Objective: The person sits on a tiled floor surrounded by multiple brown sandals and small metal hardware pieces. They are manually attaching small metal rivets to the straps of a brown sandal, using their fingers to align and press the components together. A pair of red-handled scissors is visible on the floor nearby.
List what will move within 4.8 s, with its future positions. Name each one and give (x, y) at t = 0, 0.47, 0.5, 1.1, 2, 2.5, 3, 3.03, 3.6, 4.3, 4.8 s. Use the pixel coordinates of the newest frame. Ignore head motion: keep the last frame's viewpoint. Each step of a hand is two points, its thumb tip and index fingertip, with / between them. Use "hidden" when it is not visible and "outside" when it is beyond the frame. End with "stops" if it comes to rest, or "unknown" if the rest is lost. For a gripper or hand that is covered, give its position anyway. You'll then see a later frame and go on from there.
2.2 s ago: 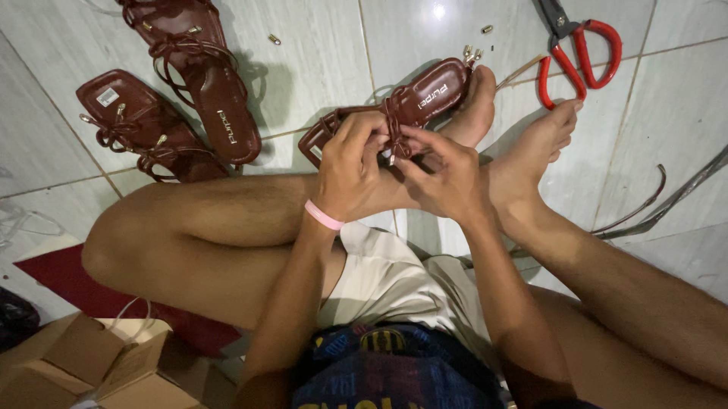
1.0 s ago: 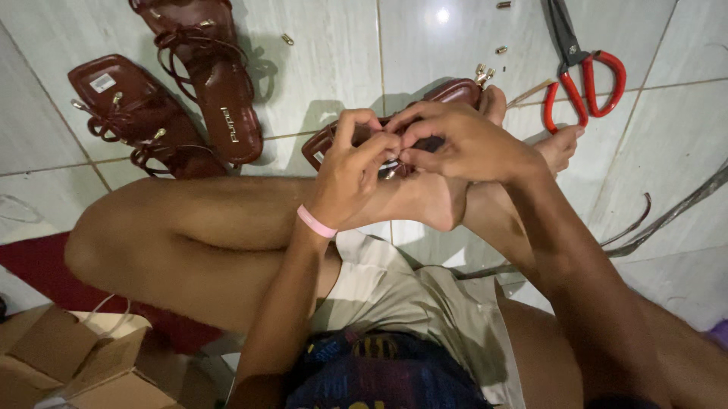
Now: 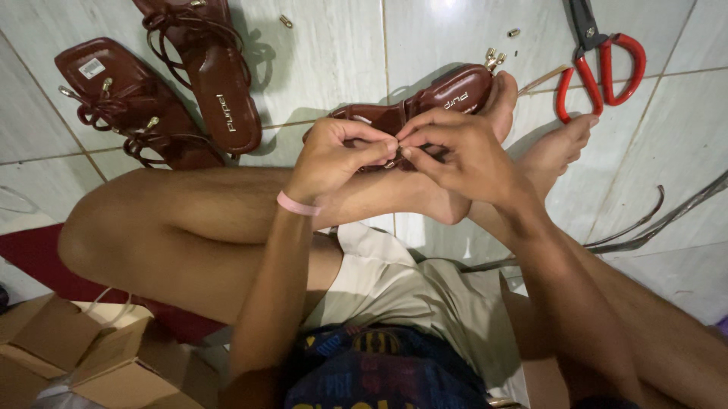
small gold metal end cap: (286, 22) (286, 22) (286, 22) (286, 22) (286, 22) (286, 22) (286, 22) (286, 22) (287, 26) (351, 89) (392, 130)
left hand: (390, 145)/(394, 140) (392, 150)/(396, 145) (392, 150)/(396, 145) (395, 157)/(398, 148) (396, 158)/(399, 151) (395, 159)/(400, 150) (397, 155)/(401, 148) (396, 153)/(399, 146) (275, 42)/(279, 10) (365, 80)/(357, 70) (396, 140)/(395, 122)

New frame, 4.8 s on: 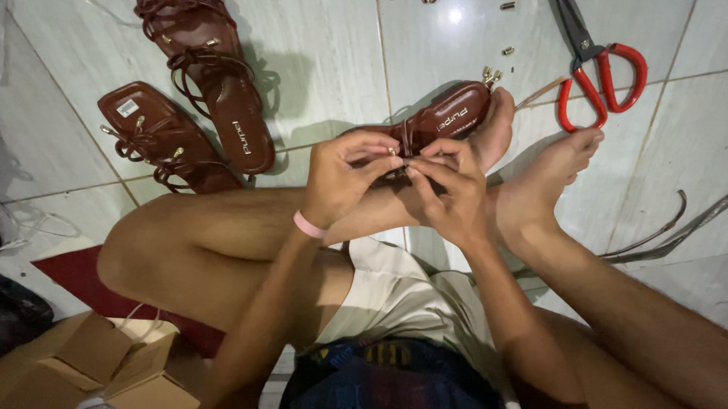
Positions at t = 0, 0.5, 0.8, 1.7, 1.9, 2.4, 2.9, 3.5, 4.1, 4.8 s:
small gold metal end cap: (392, 151) (404, 162) (401, 164) hidden hidden (405, 161) hidden hidden (399, 150) (398, 152)
left hand: (398, 160)/(396, 143) (396, 168)/(400, 157) (396, 166)/(399, 157) (394, 165)/(398, 157) (393, 164)/(398, 157) (395, 160)/(395, 153) (395, 166)/(400, 162) (381, 155)/(400, 145) (391, 149)/(393, 142) (396, 151)/(397, 144)
right hand: (412, 172)/(411, 159) (411, 171)/(410, 158) (409, 170)/(408, 158) (406, 170)/(408, 162) (407, 169)/(406, 161) (409, 167)/(419, 125) (402, 178)/(420, 154) (391, 171)/(420, 143) (389, 169)/(414, 143) (400, 166)/(422, 136)

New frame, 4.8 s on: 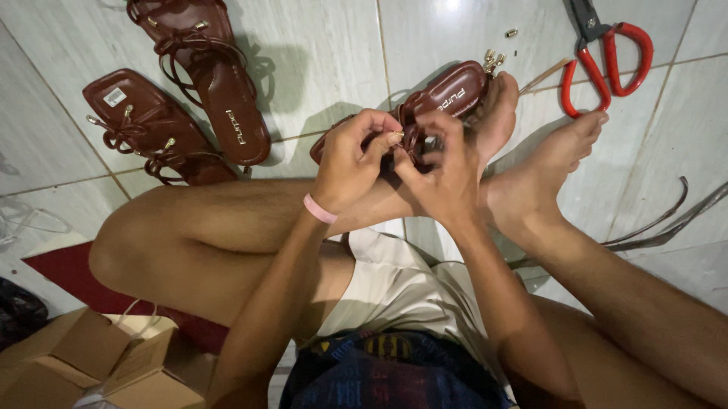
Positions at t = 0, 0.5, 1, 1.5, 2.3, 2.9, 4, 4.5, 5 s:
left hand: (395, 135)/(396, 128) (385, 131)/(386, 125) (395, 147)/(391, 132) (377, 123)/(380, 114) (386, 138)/(388, 127) stops
right hand: (399, 151)/(421, 119) (398, 151)/(401, 117) (398, 148)/(396, 126) (407, 148)/(409, 132) (403, 145)/(406, 130) (403, 144)/(409, 131) (404, 141)/(406, 130) (407, 136)/(408, 128) (410, 140)/(409, 129)

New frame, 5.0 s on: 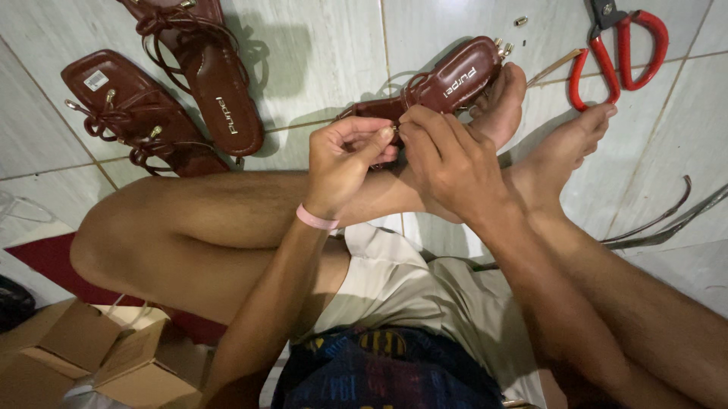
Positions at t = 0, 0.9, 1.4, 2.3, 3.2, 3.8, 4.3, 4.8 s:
small gold metal end cap: (394, 127) (392, 123) (392, 128) (393, 137) stops
left hand: (387, 130)/(390, 122) (389, 128)/(385, 120) (392, 131)/(390, 116) (387, 141)/(388, 124) (382, 145)/(383, 136) stops
right hand: (412, 136)/(411, 124) (406, 139)/(402, 126) (408, 139)/(403, 121) (401, 143)/(402, 131) (404, 142)/(403, 139) (405, 147)/(401, 141) (407, 148)/(400, 142) (408, 152)/(401, 142)

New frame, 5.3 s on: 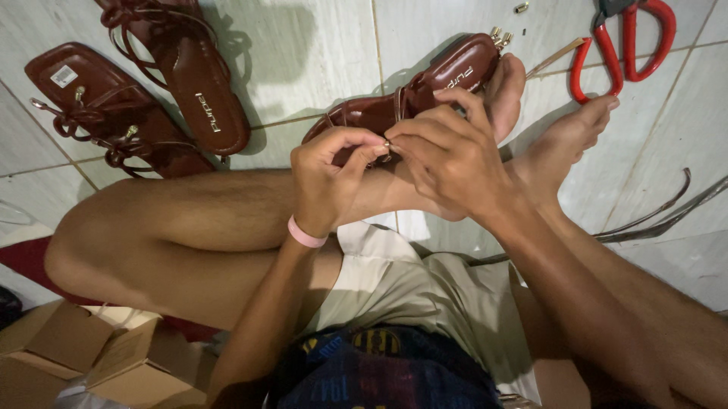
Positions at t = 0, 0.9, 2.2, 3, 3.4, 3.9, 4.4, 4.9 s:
small gold metal end cap: (387, 143) hidden hidden hidden hidden hidden hidden (396, 123)
left hand: (376, 144)/(377, 139) (376, 147)/(385, 142) (380, 140)/(391, 131) (380, 136)/(387, 128) (381, 134)/(384, 130) (376, 138)/(390, 130) (378, 141)/(394, 131) (376, 125)/(379, 109)
right hand: (405, 149)/(396, 142) (407, 152)/(401, 143) (404, 143)/(402, 135) (401, 138)/(408, 133) (402, 139)/(408, 136) (402, 140)/(407, 137) (403, 141)/(407, 131) (402, 132)/(408, 129)

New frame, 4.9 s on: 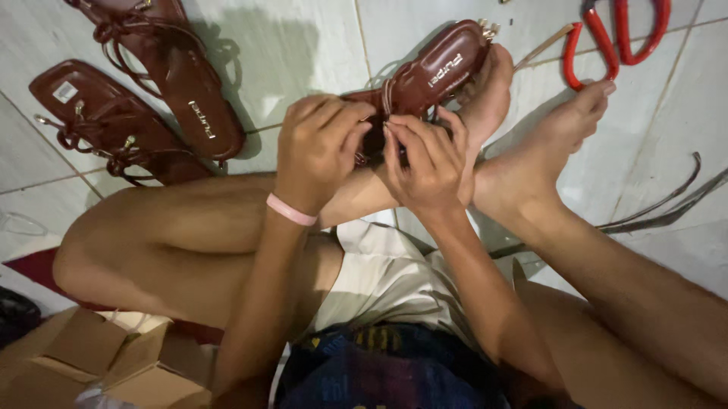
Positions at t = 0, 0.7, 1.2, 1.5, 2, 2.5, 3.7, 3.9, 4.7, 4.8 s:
left hand: (364, 125)/(366, 109) (374, 122)/(376, 120) (372, 123)/(374, 126) (371, 130)/(373, 123) (378, 125)/(379, 123) (378, 123)/(384, 117) (382, 132)/(382, 128) (381, 133)/(382, 130) (383, 134)/(380, 129) (386, 140)/(384, 135)
right hand: (392, 131)/(396, 128) (388, 129)/(394, 127) (390, 130)/(393, 128) (391, 125)/(396, 122) (390, 127)/(394, 125) (391, 124)/(392, 122) (391, 139)/(401, 114) (392, 147)/(400, 114) (401, 138)/(402, 126) (406, 140)/(404, 128)

